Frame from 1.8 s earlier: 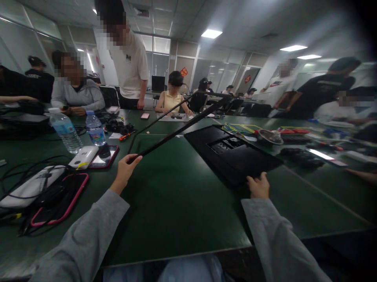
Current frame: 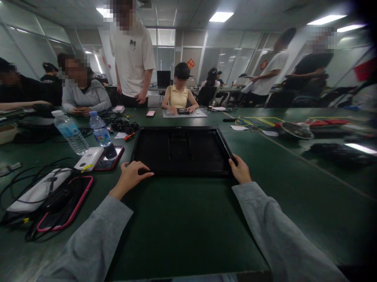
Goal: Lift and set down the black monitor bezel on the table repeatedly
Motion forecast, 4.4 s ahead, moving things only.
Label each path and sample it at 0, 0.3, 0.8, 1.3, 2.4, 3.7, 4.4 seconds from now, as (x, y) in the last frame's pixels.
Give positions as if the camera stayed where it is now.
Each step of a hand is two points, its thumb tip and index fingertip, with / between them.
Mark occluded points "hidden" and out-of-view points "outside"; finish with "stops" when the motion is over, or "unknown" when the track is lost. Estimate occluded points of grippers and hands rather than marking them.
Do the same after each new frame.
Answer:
black monitor bezel frame: (181, 149) (181, 149) (181, 150) (181, 151) (186, 152) hidden (211, 128)
black monitor back cover: (181, 151) (181, 151) (181, 151) (181, 151) (186, 153) hidden (289, 155)
left hand: (152, 172)/(148, 171) (137, 160)/(133, 154) (135, 163)/(133, 160) (136, 161)/(132, 159) (131, 158)/(128, 158) (132, 159)/(129, 158) (131, 156)/(121, 150)
right hand: (229, 159)/(229, 155) (229, 160)/(228, 155) (229, 159)/(229, 154) (228, 159)/(228, 155) (232, 158)/(234, 148) unknown

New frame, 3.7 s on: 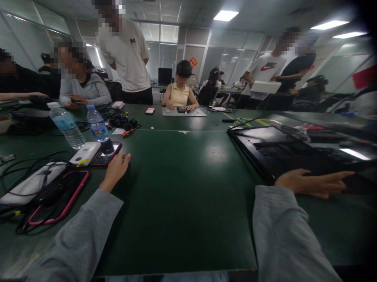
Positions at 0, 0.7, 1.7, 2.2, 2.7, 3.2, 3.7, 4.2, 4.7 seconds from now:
black monitor bezel frame: hidden (210, 127) (179, 150) (187, 135) (187, 137) (187, 132) (182, 147) (182, 154) (187, 151)
left hand: (129, 155)/(126, 155) (128, 152)/(118, 146) (132, 159)/(130, 157) (129, 151)/(127, 148) (133, 154)/(132, 152) (131, 152)/(129, 148) (135, 159)/(132, 162) (139, 160)/(137, 154) (152, 172)/(151, 166)

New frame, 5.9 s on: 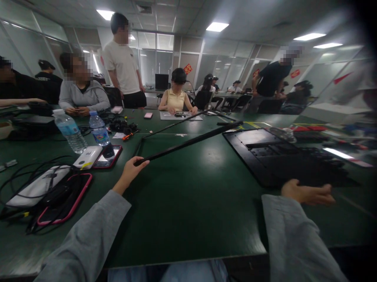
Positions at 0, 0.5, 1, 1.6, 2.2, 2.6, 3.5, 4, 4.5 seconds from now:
black monitor bezel frame: (183, 133) (180, 125) (181, 121) (188, 132) (180, 145) (179, 149) (177, 151) stops
black monitor back cover: (282, 157) (260, 152) (239, 147) (180, 153) stops
left hand: (148, 161)/(144, 161) (145, 158)/(141, 157) (145, 157)/(140, 156) (148, 161)/(142, 159) (149, 167)/(144, 162) (150, 179)/(144, 175) (141, 164)/(137, 160) (130, 160)/(128, 158) (133, 161)/(128, 160)

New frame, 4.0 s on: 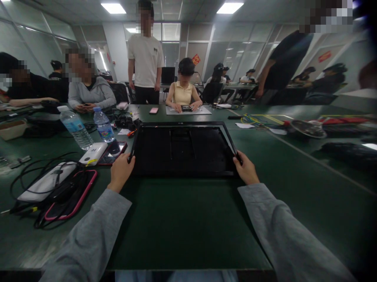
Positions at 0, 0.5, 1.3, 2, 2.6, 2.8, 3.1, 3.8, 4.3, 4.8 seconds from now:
left hand: (134, 157)/(132, 155) (137, 159)/(132, 157) (145, 159)/(139, 150) (159, 168)/(159, 155) (155, 168)/(157, 157) (154, 168)/(156, 157) (144, 158)/(141, 148) (136, 156)/(131, 148) (165, 168)/(161, 153) (149, 156)/(146, 145)
right hand: (234, 158)/(234, 151) (232, 159)/(232, 152) (235, 157)/(236, 152) (216, 160)/(218, 149) (236, 159)/(238, 151) (237, 160)/(238, 151) (238, 162)/(238, 152) (233, 160)/(238, 152) (205, 162)/(210, 152) (230, 154)/(236, 148)

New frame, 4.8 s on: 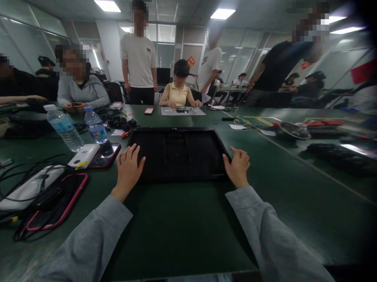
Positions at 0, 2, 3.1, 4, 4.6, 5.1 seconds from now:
black monitor bezel frame: (176, 153) hidden (216, 124) (186, 138) (179, 149) (179, 157)
black monitor back cover: (176, 154) hidden (288, 155) stops
left hand: (143, 158)/(140, 147) (132, 160)/(128, 153) (133, 157)/(122, 149) (130, 157)/(127, 150) (130, 159)/(128, 155) (131, 163)/(129, 160)

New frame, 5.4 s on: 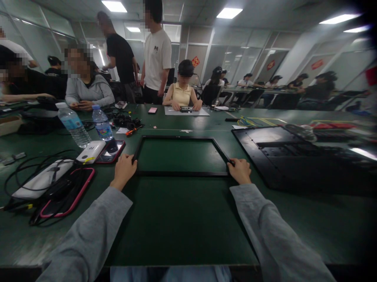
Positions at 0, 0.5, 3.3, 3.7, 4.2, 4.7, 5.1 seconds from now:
black monitor bezel frame: (181, 155) (181, 155) (186, 113) (199, 115) (194, 142) (193, 143) (189, 148)
black monitor back cover: (290, 156) (290, 156) (263, 155) (201, 151) (187, 148) stops
left hand: (135, 160)/(133, 156) (145, 161)/(142, 154) (147, 153)/(144, 152) (149, 156)/(145, 154) (154, 163)/(149, 159) (158, 168)/(153, 163) (158, 170)/(153, 166)
right hand: (229, 163)/(230, 160) (230, 163)/(229, 159) (265, 180)/(304, 177) (235, 171)/(243, 154) (253, 148)/(246, 148) (237, 156)/(240, 147) (235, 159)/(236, 151)

